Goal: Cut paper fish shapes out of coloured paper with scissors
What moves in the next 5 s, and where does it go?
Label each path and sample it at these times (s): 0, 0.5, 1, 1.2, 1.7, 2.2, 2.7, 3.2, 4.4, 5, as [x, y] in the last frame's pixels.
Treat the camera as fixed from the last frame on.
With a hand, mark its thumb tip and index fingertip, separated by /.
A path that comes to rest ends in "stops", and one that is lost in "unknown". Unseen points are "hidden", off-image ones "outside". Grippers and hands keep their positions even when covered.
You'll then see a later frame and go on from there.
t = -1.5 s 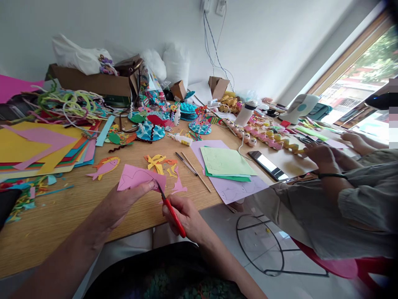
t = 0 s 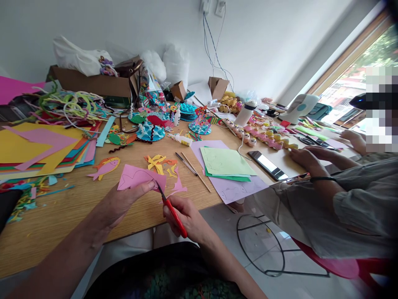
left hand: [155, 181]/[155, 179] [157, 184]/[159, 181] [157, 185]/[159, 183] [157, 185]/[158, 183] [154, 181]/[154, 183] [157, 184]/[159, 185] [158, 187]/[161, 185] [159, 187]/[161, 188] [160, 181]/[163, 179] [159, 185]/[163, 183]

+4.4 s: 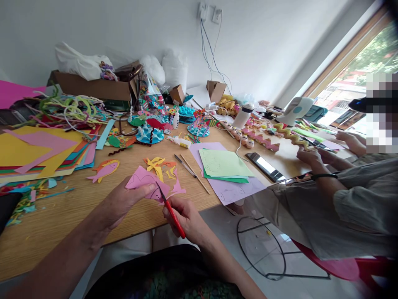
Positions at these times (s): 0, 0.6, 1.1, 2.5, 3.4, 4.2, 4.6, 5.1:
pink paper with fish outline: [147, 182] [147, 184] [149, 182] [150, 184] [152, 185] [150, 188] stops
left hand: [159, 183]/[162, 181] [158, 187]/[162, 185] [159, 184]/[163, 186] [160, 188]/[162, 190] [161, 186]/[165, 188] [161, 191]/[164, 191] [161, 190]/[161, 193] [162, 193]/[161, 194]

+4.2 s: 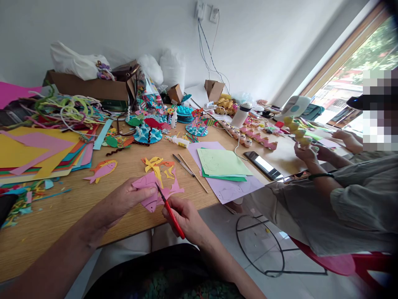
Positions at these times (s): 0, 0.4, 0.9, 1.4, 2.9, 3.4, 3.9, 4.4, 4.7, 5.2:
pink paper with fish outline: [148, 188] [148, 189] [148, 190] [144, 194] [152, 176] [152, 177] [153, 177] [153, 178] stops
left hand: [159, 191]/[162, 190] [159, 190]/[159, 192] [160, 192]/[159, 193] [156, 196]/[153, 204] [160, 182]/[158, 185] [159, 183]/[159, 187] [161, 184]/[160, 188] [162, 184]/[161, 188] [161, 185]/[165, 186] [159, 188]/[164, 186]

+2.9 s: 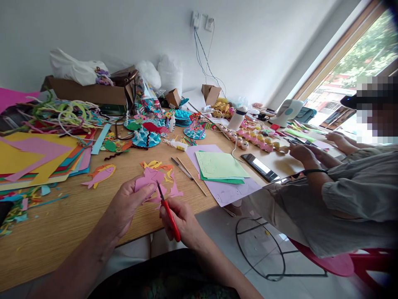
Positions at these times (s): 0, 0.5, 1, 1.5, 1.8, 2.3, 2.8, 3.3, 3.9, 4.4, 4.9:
pink paper with fish outline: [151, 180] [151, 181] [152, 181] [152, 182] [150, 183] [150, 184] [149, 185] [149, 186] [149, 187] [150, 188] [151, 192]
left hand: [159, 185]/[157, 189] [158, 187]/[159, 191] [160, 188]/[159, 193] [161, 188]/[160, 192] [160, 189]/[164, 190] [158, 192]/[163, 190] [157, 194]/[163, 196] [154, 194]/[157, 201] [155, 195]/[144, 205] [155, 196]/[144, 203] [158, 185]/[157, 190]
right hand: [157, 208]/[166, 220] [159, 209]/[168, 221] [159, 211]/[169, 221] [159, 210]/[170, 222] [159, 211]/[170, 222] [162, 216]/[171, 225] [157, 217]/[170, 225] [156, 217]/[170, 225] [156, 215]/[171, 224] [157, 216]/[172, 223] [159, 213]/[169, 223]

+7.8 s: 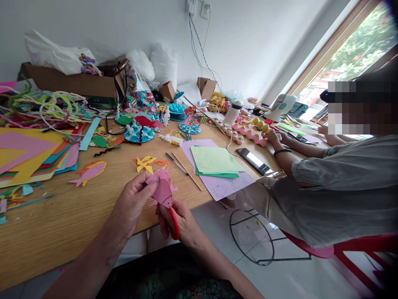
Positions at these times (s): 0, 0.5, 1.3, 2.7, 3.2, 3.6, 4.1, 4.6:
red-handled scissors: [173, 218] [171, 217] [174, 220] [173, 221] [175, 222] [174, 220] [172, 205] [181, 164]
pink paper with fish outline: [162, 188] [162, 187] [160, 189] [161, 195] [161, 197] [160, 199] [156, 190] [152, 178]
left hand: [162, 182]/[158, 188] [161, 182]/[154, 190] [161, 183]/[158, 189] [162, 184]/[159, 192] [163, 186]/[155, 195] [163, 186]/[151, 195] [158, 176]/[146, 186] [158, 165]/[150, 173]
right hand: [156, 202]/[158, 218] [156, 200]/[161, 217] [156, 202]/[164, 219] [157, 208]/[164, 219] [158, 205]/[164, 220] [157, 204]/[166, 217] [156, 192]/[164, 208] [169, 162]/[173, 168]

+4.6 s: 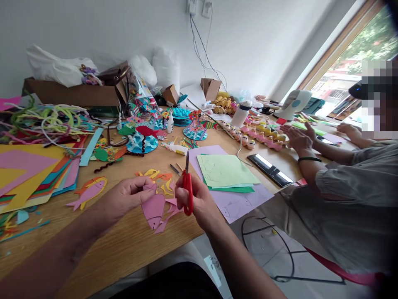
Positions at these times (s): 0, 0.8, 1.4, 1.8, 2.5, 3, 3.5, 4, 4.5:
red-handled scissors: [187, 187] [182, 160] [166, 166] [165, 165] [152, 172] [141, 175] [142, 218] stops
pink paper with fish outline: [153, 207] [153, 171] [135, 174] [132, 171] [107, 182] [103, 187] [88, 189] [92, 189] [93, 190]
left hand: [160, 190]/[151, 199] [156, 187]/[156, 183] [139, 171]/[138, 175] [121, 167]/[132, 174] [127, 185]/[126, 189] [127, 185]/[126, 183] [120, 184]/[117, 186] [125, 183]/[121, 185] [126, 183]/[121, 184]
right hand: [172, 187]/[177, 190] [165, 161]/[173, 160] [146, 171]/[157, 169] [145, 169]/[156, 167] [127, 180]/[142, 175] [114, 186]/[132, 179] [123, 214]/[143, 228] stops

